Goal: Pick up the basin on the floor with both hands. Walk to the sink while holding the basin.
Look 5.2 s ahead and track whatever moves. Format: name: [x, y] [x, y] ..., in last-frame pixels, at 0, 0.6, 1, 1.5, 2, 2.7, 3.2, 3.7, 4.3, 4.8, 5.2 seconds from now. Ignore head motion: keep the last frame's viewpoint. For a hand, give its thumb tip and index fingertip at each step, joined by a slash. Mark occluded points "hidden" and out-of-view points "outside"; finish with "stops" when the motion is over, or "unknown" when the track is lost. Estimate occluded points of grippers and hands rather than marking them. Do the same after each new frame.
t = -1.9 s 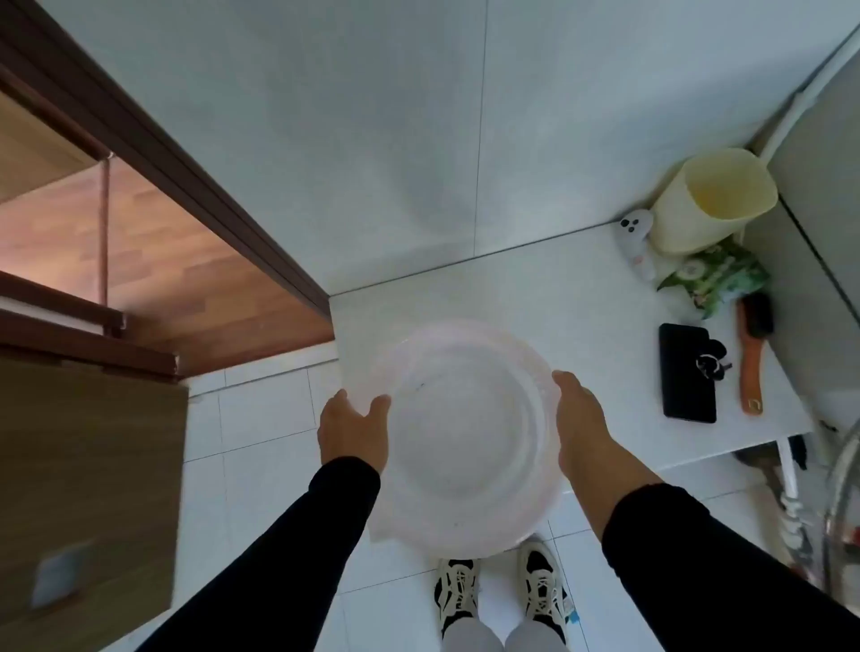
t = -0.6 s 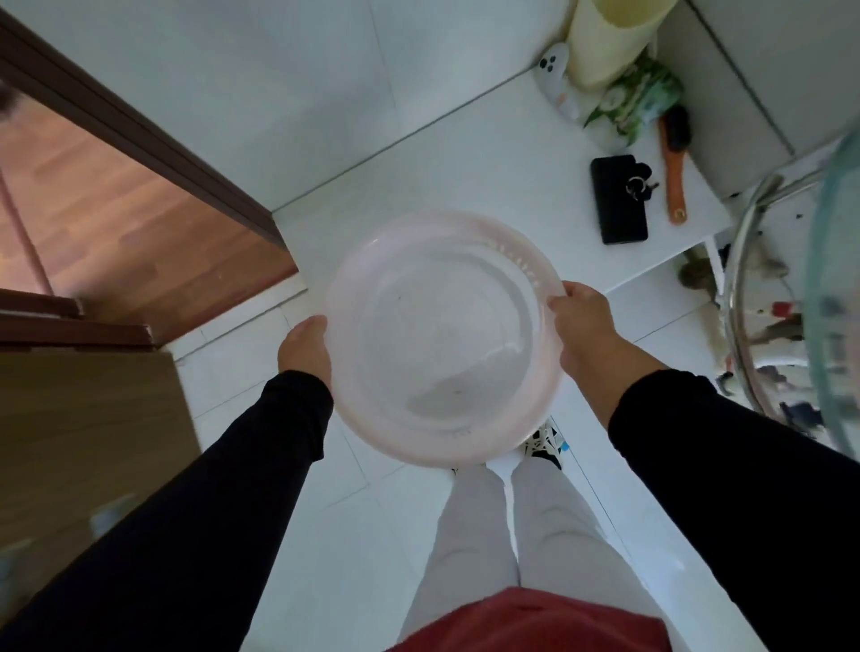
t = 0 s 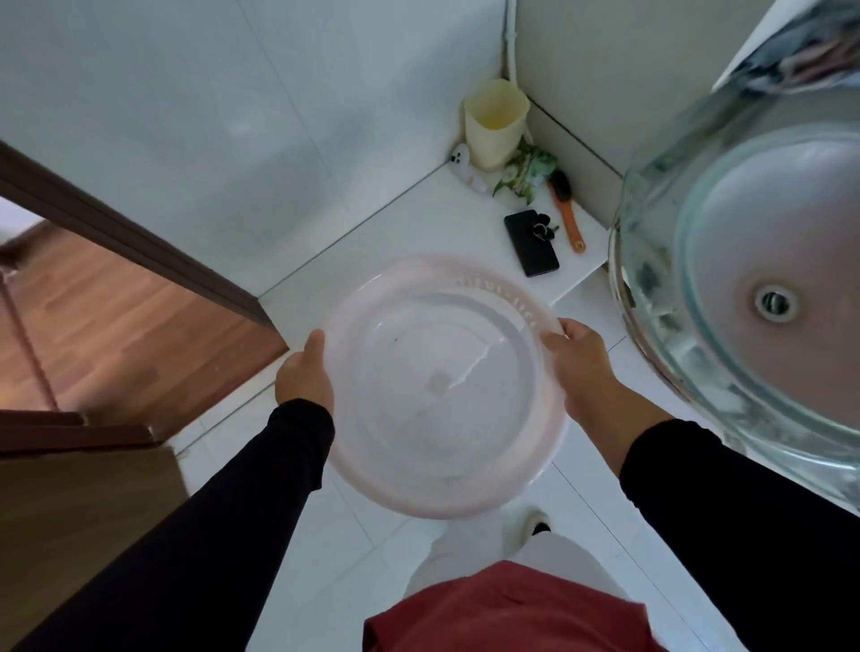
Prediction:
translucent pink plastic basin: [442, 384] [545, 471] [580, 538] [613, 628] outside outside outside outside outside outside outside
left hand: [318, 327]/[326, 353] [381, 385]/[395, 435] [436, 412]/[433, 451] [509, 444]/[488, 496] [684, 546]/[636, 585] outside outside outside outside outside outside/[805, 616]
right hand: [542, 331]/[534, 328] [683, 413]/[673, 419] [751, 514]/[731, 511] outside/[789, 645] outside outside outside outside outside outside outside

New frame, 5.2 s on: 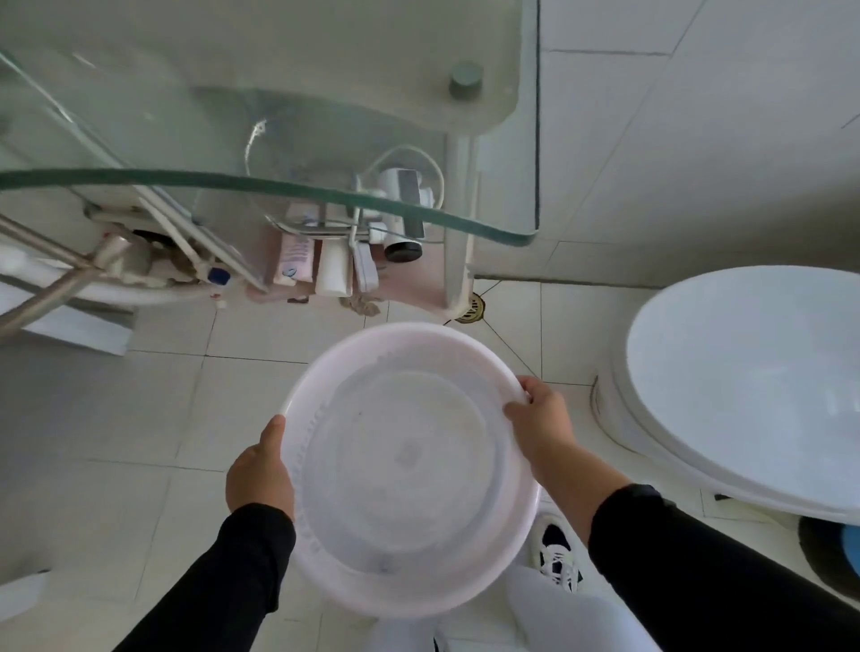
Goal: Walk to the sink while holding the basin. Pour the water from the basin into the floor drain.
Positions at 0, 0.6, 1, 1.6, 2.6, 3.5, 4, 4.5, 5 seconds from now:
translucent pink plastic basin: [408, 468] [406, 392] [406, 406] [408, 404] [406, 404] [410, 395] [408, 386] [408, 378] [410, 375]
left hand: [272, 414]/[276, 447] [315, 392]/[327, 409] [323, 385]/[337, 414] [330, 381]/[337, 411] [361, 401]/[354, 400] [370, 394]/[365, 394] unknown
right hand: [515, 414]/[499, 386] [476, 384]/[468, 371] [465, 368]/[455, 357] [463, 363]/[456, 349] [463, 361]/[460, 358] [466, 363]/[467, 361] [472, 373]/[473, 380] [472, 354]/[475, 360] [470, 352]/[473, 361]

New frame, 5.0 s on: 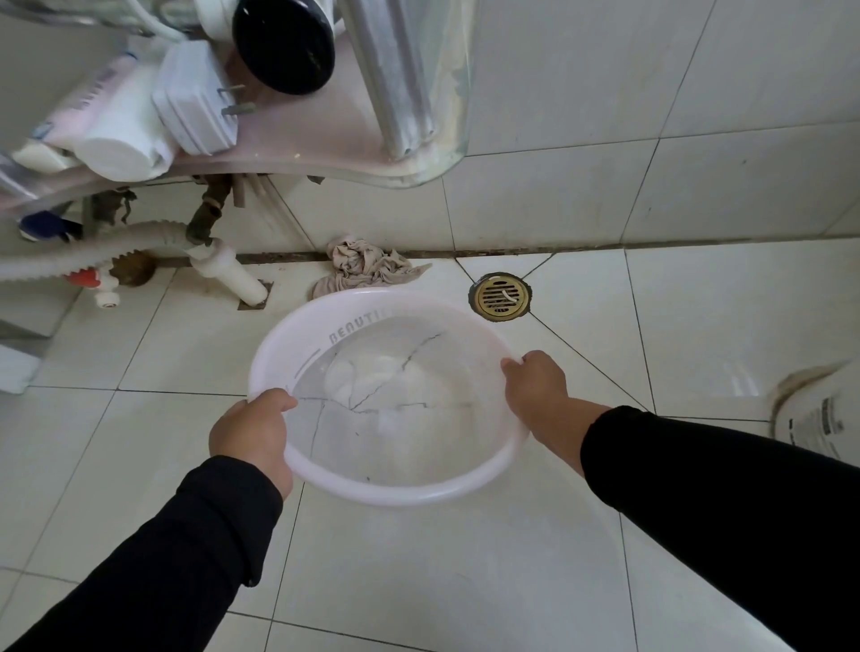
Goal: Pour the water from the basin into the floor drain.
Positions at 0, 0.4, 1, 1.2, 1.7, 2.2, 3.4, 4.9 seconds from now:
left hand: [293, 397]/[290, 401] [293, 393]/[288, 391] [299, 390]/[291, 385] [295, 388]/[287, 380] [288, 388]/[280, 380] [286, 386]/[277, 382] [285, 384]/[273, 375] [288, 383]/[275, 374]

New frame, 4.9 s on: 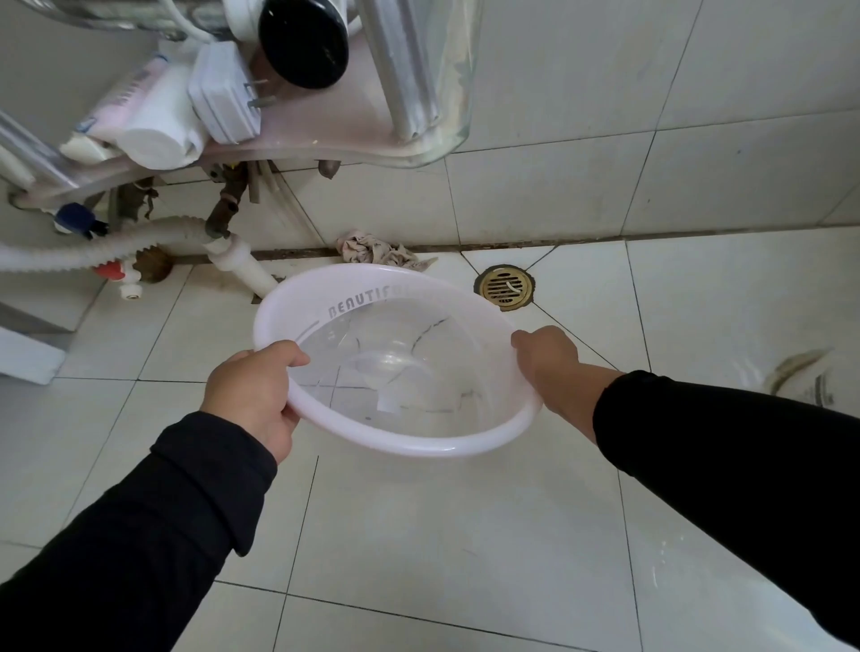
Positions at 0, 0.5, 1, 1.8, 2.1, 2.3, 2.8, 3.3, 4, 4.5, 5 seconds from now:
left hand: [304, 359]/[292, 352] [305, 358]/[295, 351] [305, 356]/[295, 349] [307, 356]/[295, 350] [306, 355]/[296, 348] [306, 355]/[295, 347] [310, 349]/[300, 343] [309, 344]/[298, 337] [312, 341]/[302, 335] [316, 337]/[304, 331] [315, 327]/[304, 322]

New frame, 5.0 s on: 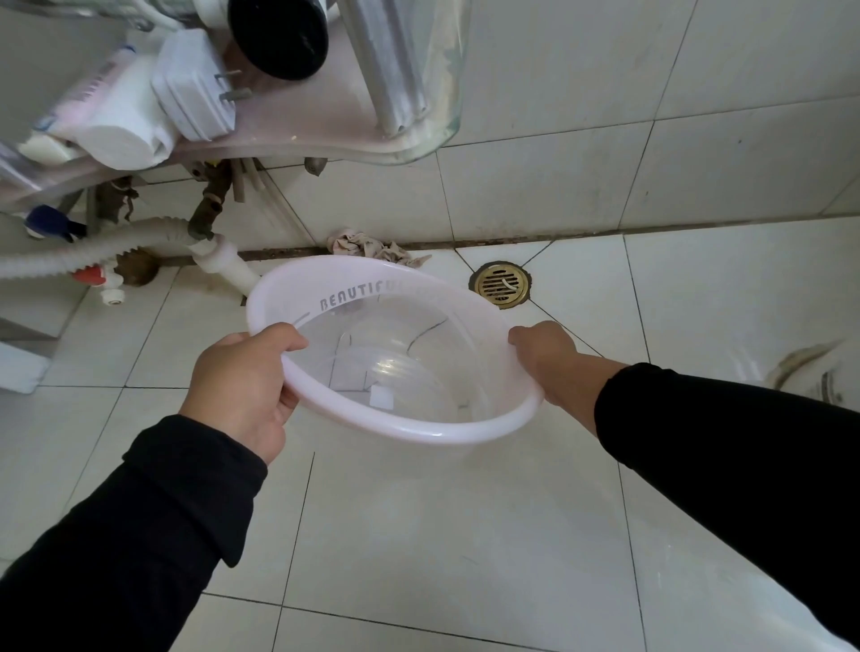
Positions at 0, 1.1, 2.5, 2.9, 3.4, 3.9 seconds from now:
left hand: [301, 334]/[290, 329] [296, 331]/[285, 321] [299, 324]/[286, 317] [300, 320]/[287, 313] [302, 318]/[289, 310] [305, 315]/[288, 306]

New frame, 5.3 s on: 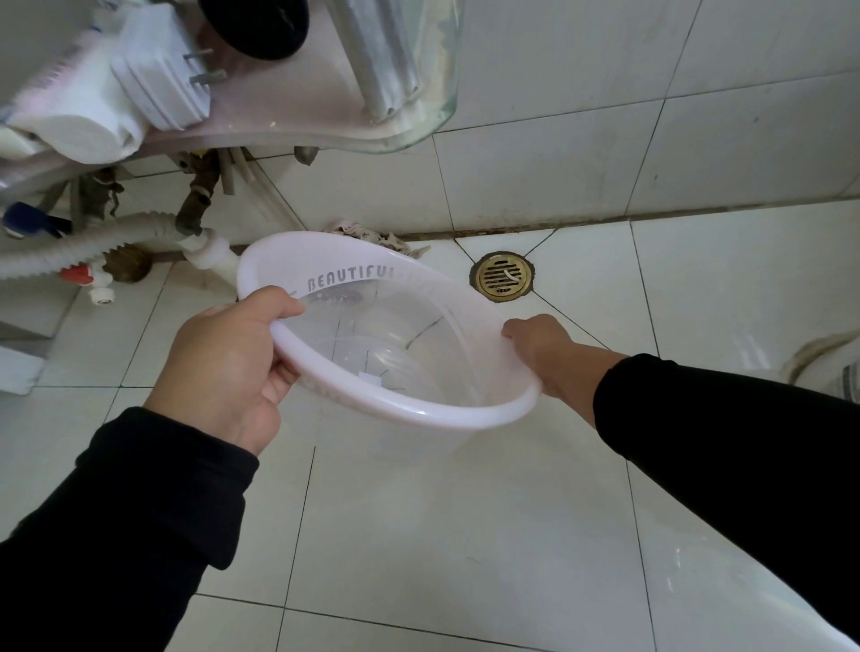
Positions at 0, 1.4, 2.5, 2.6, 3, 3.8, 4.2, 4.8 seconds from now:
left hand: [298, 301]/[287, 296] [301, 292]/[291, 287] [304, 287]/[293, 280] [306, 287]/[294, 279] [306, 282]/[294, 274] [309, 276]/[299, 268] [306, 276]/[302, 266] [319, 280]/[314, 272]

